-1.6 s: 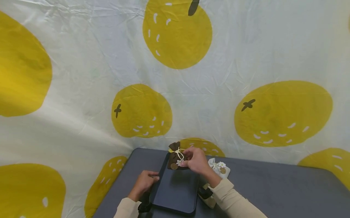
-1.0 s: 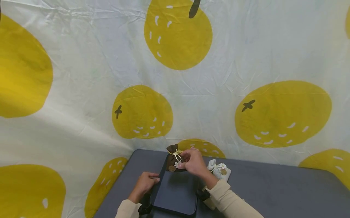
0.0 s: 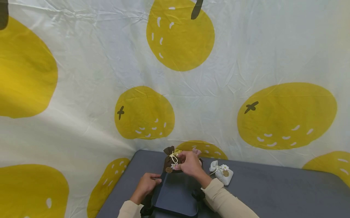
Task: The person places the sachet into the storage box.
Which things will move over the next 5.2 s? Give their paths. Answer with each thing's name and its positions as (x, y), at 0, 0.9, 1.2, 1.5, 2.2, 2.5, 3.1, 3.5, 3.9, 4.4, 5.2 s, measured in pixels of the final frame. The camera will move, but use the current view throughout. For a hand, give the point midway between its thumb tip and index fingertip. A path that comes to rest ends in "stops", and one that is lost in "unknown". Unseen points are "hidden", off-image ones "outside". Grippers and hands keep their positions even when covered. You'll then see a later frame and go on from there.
dark brown sachet: (171, 161) (171, 164) (171, 165) (173, 169) stops
white sachet: (224, 173) (224, 173) (224, 173) (224, 173) (224, 173) (222, 174) (222, 174) (222, 174) (222, 170) (220, 167) (209, 161)
right hand: (179, 163) (178, 167) (178, 168) (183, 167) (220, 162) (225, 170) (228, 177) (228, 176) (229, 173) (227, 170) (216, 165)

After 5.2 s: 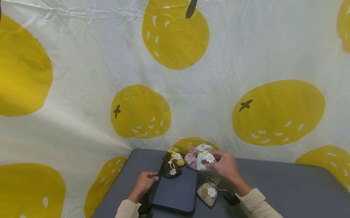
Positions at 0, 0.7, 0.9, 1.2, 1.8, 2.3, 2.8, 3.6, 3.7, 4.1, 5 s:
white sachet: (205, 159) (194, 159) (192, 160) (190, 160) (187, 159) (186, 158) (186, 158) (186, 158) (186, 158) (185, 158) (185, 164)
right hand: (211, 162) (202, 161) (199, 162) (196, 162) (193, 160) (193, 160) (193, 160) (193, 160) (193, 160) (193, 161) (195, 164)

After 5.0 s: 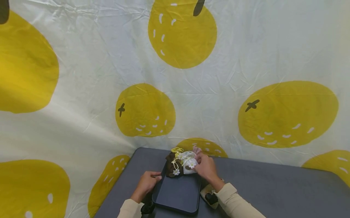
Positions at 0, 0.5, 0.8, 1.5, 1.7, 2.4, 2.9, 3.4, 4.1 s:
beige burlap sachet: (209, 194) (209, 194) (209, 194) (210, 191) (210, 191) (213, 187) (211, 184) (206, 182) (201, 180)
right hand: (199, 165) (211, 170) (223, 193) (217, 193) (216, 193) (219, 188) (218, 186) (213, 185) (207, 183)

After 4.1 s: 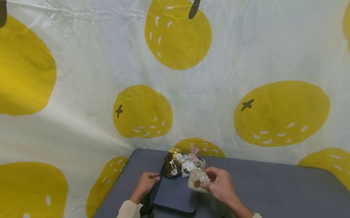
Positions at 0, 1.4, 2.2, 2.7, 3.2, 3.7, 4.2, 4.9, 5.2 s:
beige burlap sachet: (199, 179) (189, 174) (185, 172) (183, 172) (182, 171) (181, 170) (180, 168) stops
right hand: (205, 181) (196, 176) (192, 174) (190, 174) (188, 173) (187, 172) (186, 170) (184, 171) (184, 171)

